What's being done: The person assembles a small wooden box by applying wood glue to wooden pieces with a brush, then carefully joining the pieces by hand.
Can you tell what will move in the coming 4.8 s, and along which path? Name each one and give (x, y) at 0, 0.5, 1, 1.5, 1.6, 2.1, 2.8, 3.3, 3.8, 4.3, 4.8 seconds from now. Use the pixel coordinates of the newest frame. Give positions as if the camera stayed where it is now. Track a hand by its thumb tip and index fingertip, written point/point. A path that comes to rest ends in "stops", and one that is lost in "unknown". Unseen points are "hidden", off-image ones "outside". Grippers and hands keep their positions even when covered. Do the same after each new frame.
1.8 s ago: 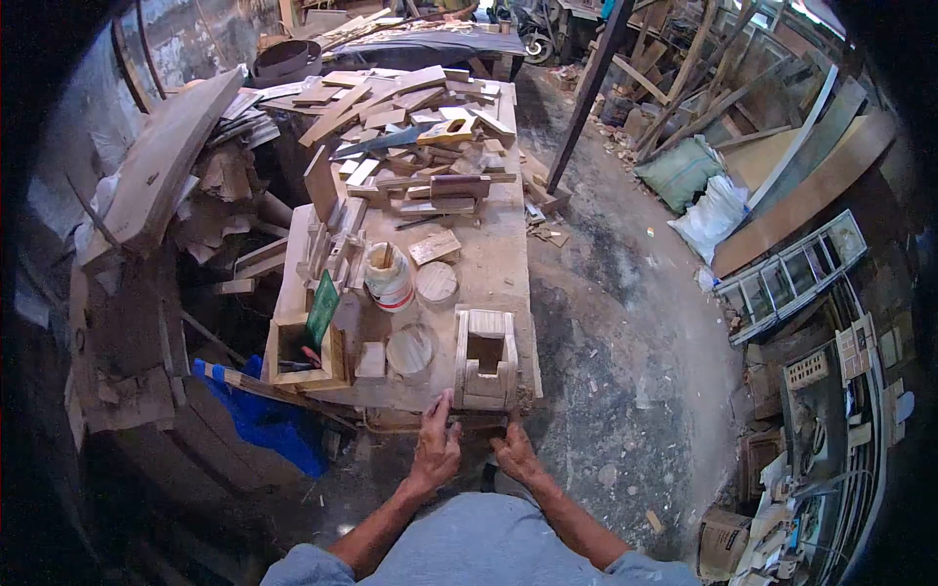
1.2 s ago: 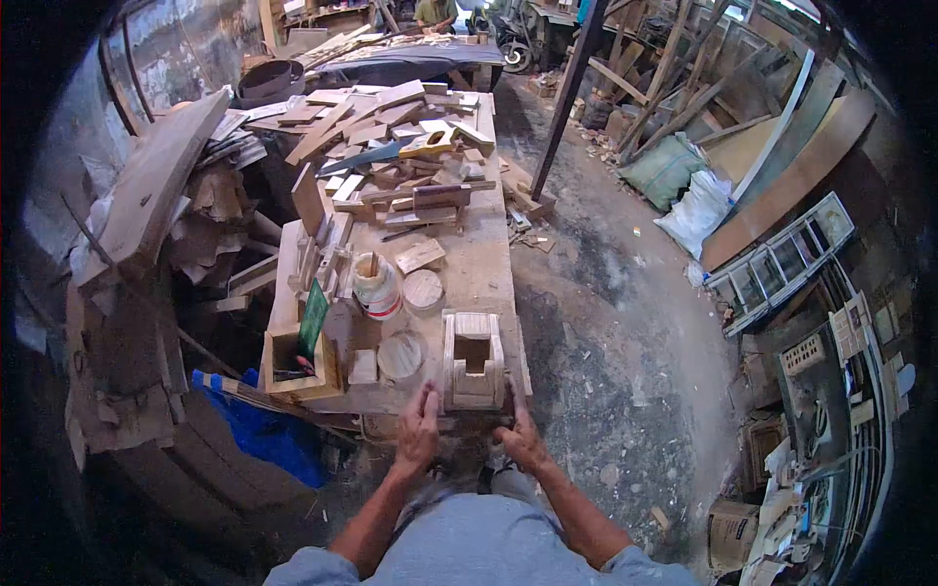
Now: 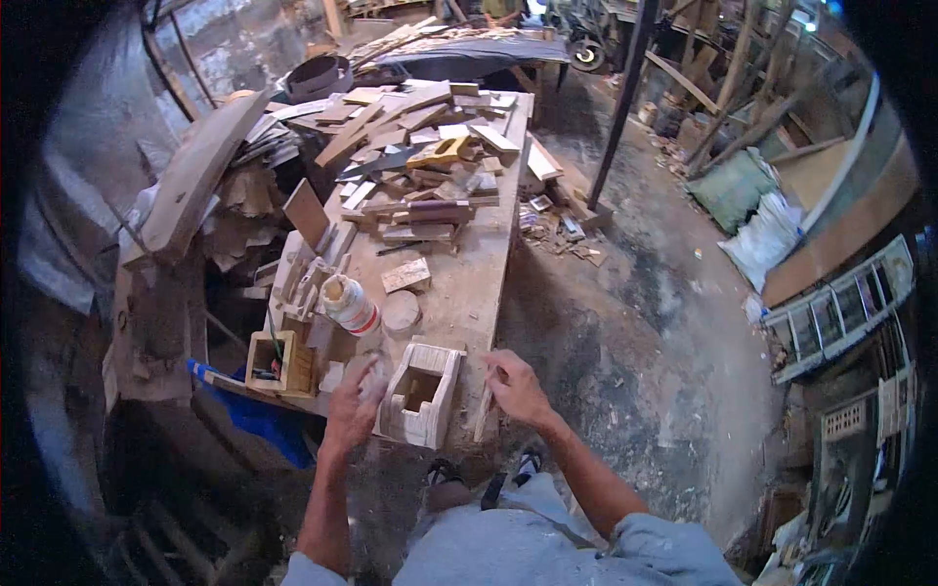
left hand: (385, 382)/(374, 360) (459, 411)/(439, 363) (458, 412)/(438, 361) (458, 407)/(420, 343) (424, 379)/(377, 333) (384, 449)/(385, 446) (398, 448)/(395, 445) (393, 461)/(387, 457) (419, 434)/(396, 447) (470, 395)/(459, 398) (462, 354)/(399, 342)
right hand: (494, 377)/(483, 360) (474, 354)/(452, 342) (472, 356)/(453, 348) (481, 344)/(466, 328) (484, 329)/(472, 315) (450, 332)/(442, 332) (450, 341)/(446, 345) (459, 313)/(448, 312) (518, 321)/(499, 312) (517, 311)/(498, 301) (465, 320)/(435, 321)

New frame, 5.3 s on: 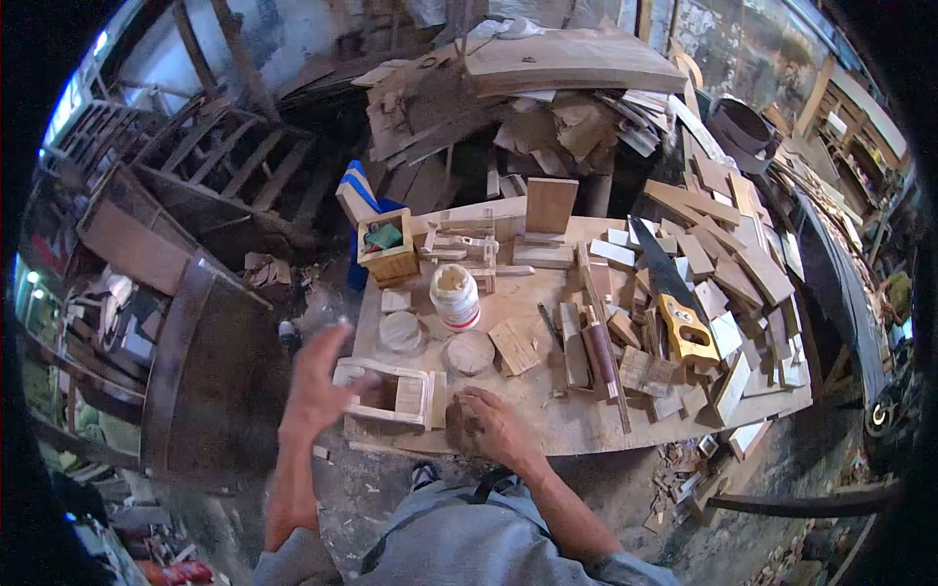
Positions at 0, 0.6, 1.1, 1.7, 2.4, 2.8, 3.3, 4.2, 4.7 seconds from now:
short flat wooden strip: (573, 346) (573, 346) (573, 346) (573, 346) (573, 346) (573, 346) (573, 346) (505, 345) (319, 416)
maroon sanding block: (601, 359) (601, 359) (601, 359) (601, 359) (601, 359) (586, 352) (580, 352) (577, 358) (575, 361)
left hand: (371, 375)/(348, 334) (314, 424)/(312, 410) (328, 382)/(337, 372) (347, 425)/(340, 358) (265, 358)/(271, 361) (348, 425)/(352, 423) (473, 472)/(468, 464) (416, 435)/(419, 429) (303, 395)/(308, 382)
right hand: (474, 425)/(463, 400) (515, 428)/(502, 412) (509, 446)/(509, 423) (488, 460)/(500, 436) (535, 426)/(548, 403) (557, 378)/(568, 362) (579, 346)/(589, 326) (510, 371)/(512, 363) (293, 442)/(301, 432)

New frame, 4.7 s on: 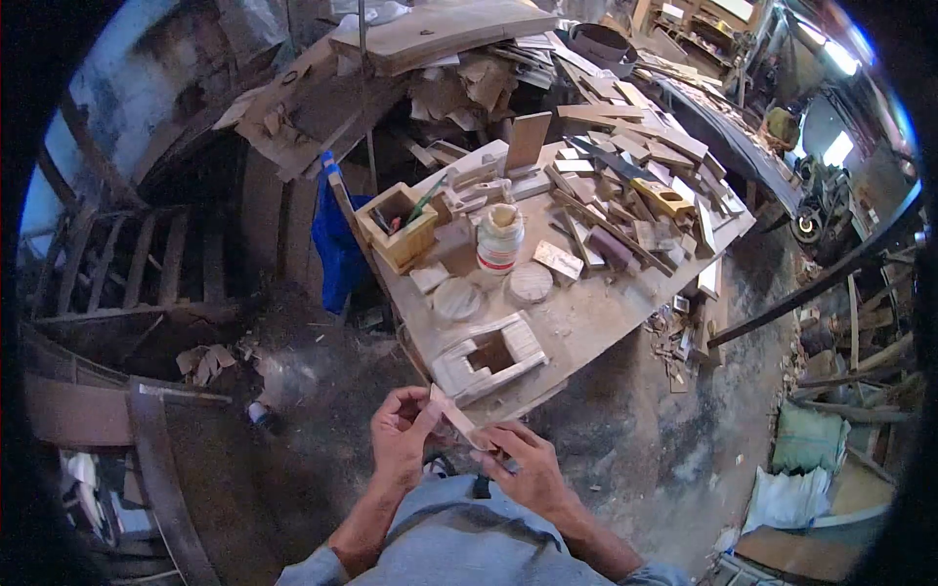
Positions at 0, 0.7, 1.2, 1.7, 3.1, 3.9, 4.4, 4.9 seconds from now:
short flat wooden strip: (459, 418) (441, 402) (445, 390) (446, 392) (444, 393) (441, 387) (441, 400) (444, 404)
left hand: (437, 405)/(428, 389) (424, 381)/(424, 368) (422, 376)/(430, 358) (422, 381)/(433, 362) (424, 375)/(436, 357) (422, 369)/(427, 357) (435, 385)/(432, 385) (435, 386)/(433, 385)
right hand: (474, 456)/(480, 435) (452, 420)/(457, 417) (455, 420)/(463, 417) (449, 421)/(464, 419) (454, 420)/(465, 415) (446, 419)/(461, 411) (450, 428)/(464, 422) (566, 439)/(564, 434)

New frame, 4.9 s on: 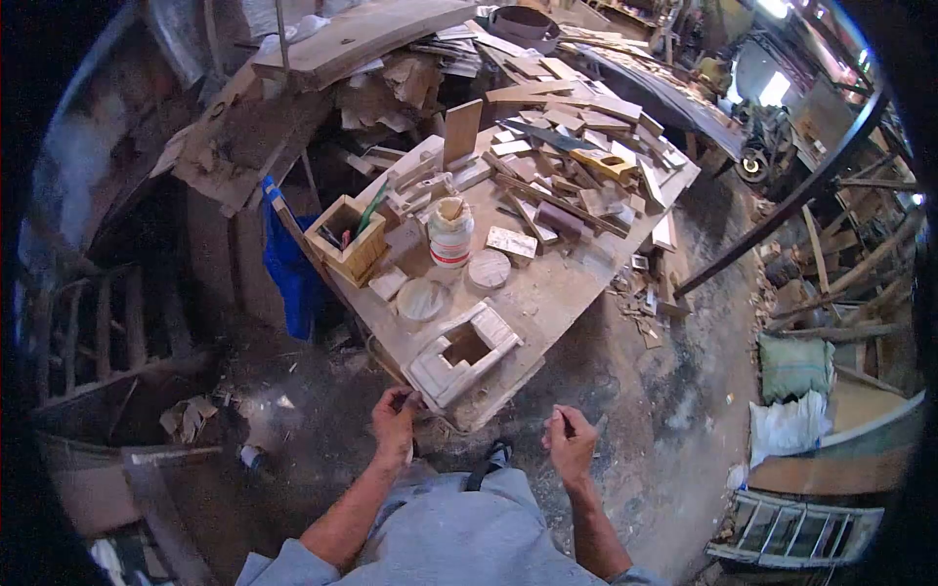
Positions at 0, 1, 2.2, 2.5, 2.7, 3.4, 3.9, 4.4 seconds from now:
right hand: (557, 413)/(554, 409) (547, 402)/(543, 399) (532, 409)/(530, 407) (534, 408)/(531, 405) (532, 407)/(531, 404) (533, 411)/(530, 407) stops

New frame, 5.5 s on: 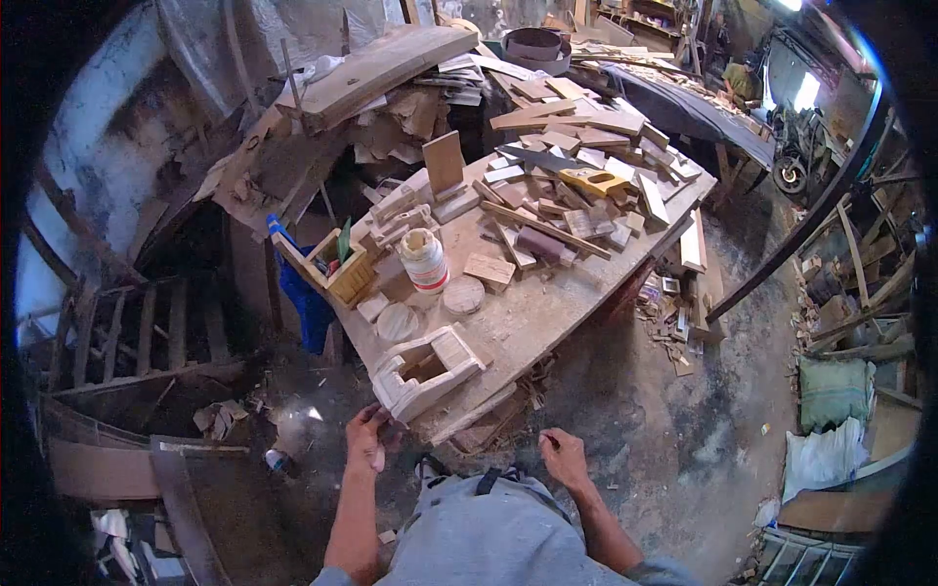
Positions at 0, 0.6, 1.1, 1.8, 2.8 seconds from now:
short flat wooden strip: (387, 412) (356, 416) (472, 387) (483, 359) (472, 343)
left hand: (384, 408)/(384, 405) (349, 419)/(350, 416) (459, 407)/(460, 373) (426, 402)/(408, 360) (492, 399)/(476, 394)
right hand: (543, 439)/(543, 435) (571, 426)/(569, 422) (497, 396)/(493, 377) (482, 357)/(483, 354) (481, 348)/(481, 348)

